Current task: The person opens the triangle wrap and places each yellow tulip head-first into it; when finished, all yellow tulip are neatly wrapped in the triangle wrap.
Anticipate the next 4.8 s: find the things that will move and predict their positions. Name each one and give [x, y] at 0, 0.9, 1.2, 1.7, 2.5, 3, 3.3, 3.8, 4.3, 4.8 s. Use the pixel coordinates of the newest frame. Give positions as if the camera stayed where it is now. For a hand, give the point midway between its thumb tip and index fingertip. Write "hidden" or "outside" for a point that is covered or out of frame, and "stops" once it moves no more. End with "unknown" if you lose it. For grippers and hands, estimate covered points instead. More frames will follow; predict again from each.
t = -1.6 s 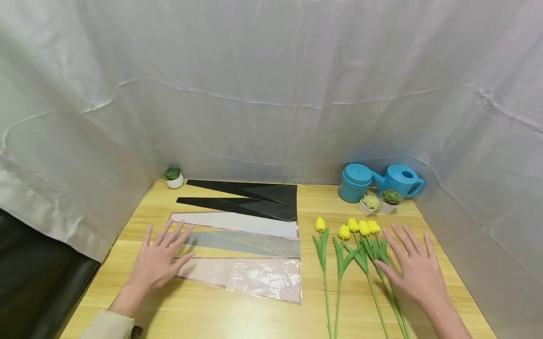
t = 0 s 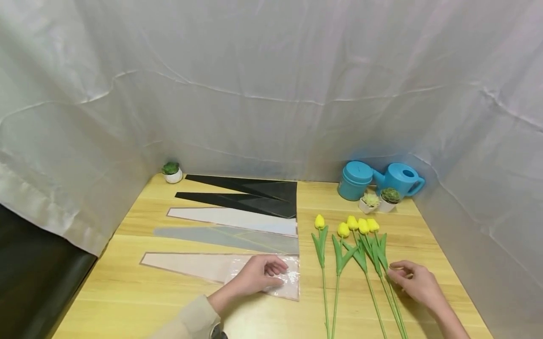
left hand: [287, 276] [296, 272] [295, 273] [295, 273] [296, 275] [298, 272] [295, 273] [294, 271] [292, 267] [291, 266]

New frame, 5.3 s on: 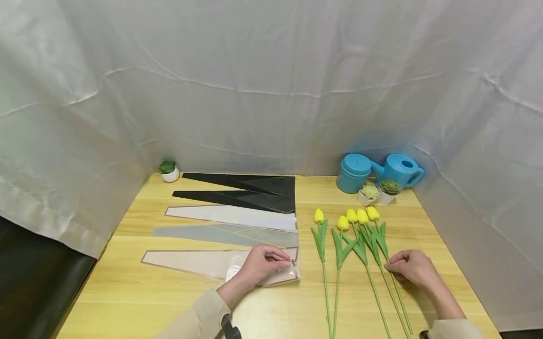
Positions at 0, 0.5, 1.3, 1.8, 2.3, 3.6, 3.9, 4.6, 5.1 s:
yellow tulip: [388, 258] [394, 252] [390, 236] [379, 231] [361, 232] [328, 241] [321, 244] [315, 246] [311, 247]
right hand: [389, 266] [395, 259] [386, 241] [371, 237] [354, 236] [320, 246] [316, 246] [308, 249] [304, 251]

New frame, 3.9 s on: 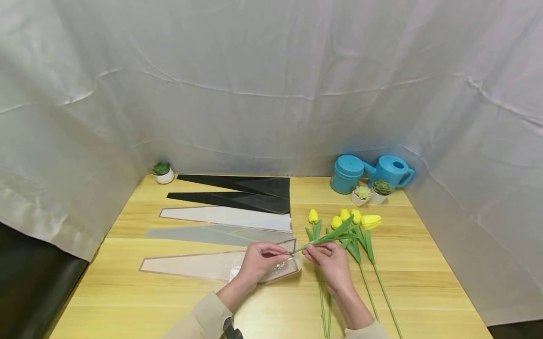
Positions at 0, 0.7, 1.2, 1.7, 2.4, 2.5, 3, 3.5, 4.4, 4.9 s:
yellow tulip: [316, 243] [309, 246] [306, 247] [303, 252] [305, 251] [305, 251] [304, 251] [303, 251] [298, 254] [296, 256]
right hand: [311, 246] [303, 248] [299, 250] [318, 249] [340, 230] [339, 232] [335, 239] [337, 241] [330, 248] [321, 251]

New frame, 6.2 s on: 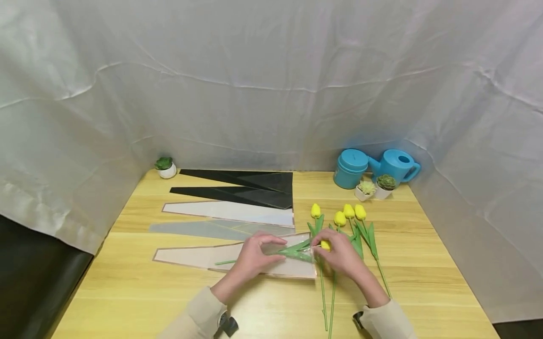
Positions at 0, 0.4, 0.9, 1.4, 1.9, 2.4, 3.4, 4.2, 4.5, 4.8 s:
yellow tulip: [281, 252] [282, 252] [277, 256] [274, 257] [275, 254] [269, 255] [265, 258] [259, 267] stops

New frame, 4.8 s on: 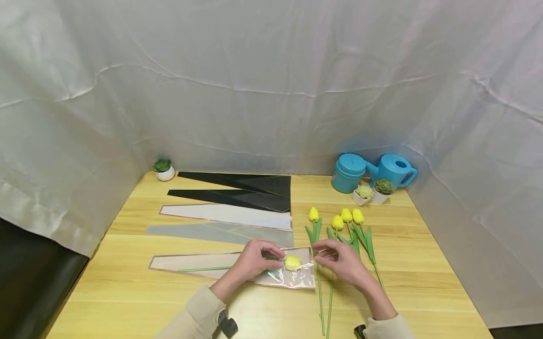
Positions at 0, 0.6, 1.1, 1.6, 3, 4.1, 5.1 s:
yellow tulip: [372, 261] [372, 261] [372, 261] [372, 261] [371, 260] [374, 248] [369, 233]
left hand: [286, 261] [287, 258] [281, 236] [287, 231] [289, 237] [284, 232] [284, 234]
right hand: [315, 253] [330, 249] [368, 247] [377, 256] [376, 269] [376, 255] [366, 238]

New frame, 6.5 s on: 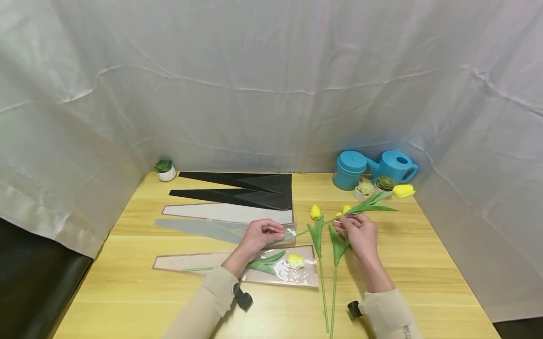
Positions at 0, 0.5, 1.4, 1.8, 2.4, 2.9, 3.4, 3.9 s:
yellow tulip: [349, 213] [332, 216] [314, 219] [313, 220] [312, 230] stops
right hand: [342, 216] [328, 219] [309, 223] [306, 224] [337, 217] [354, 210] [347, 219] [348, 224]

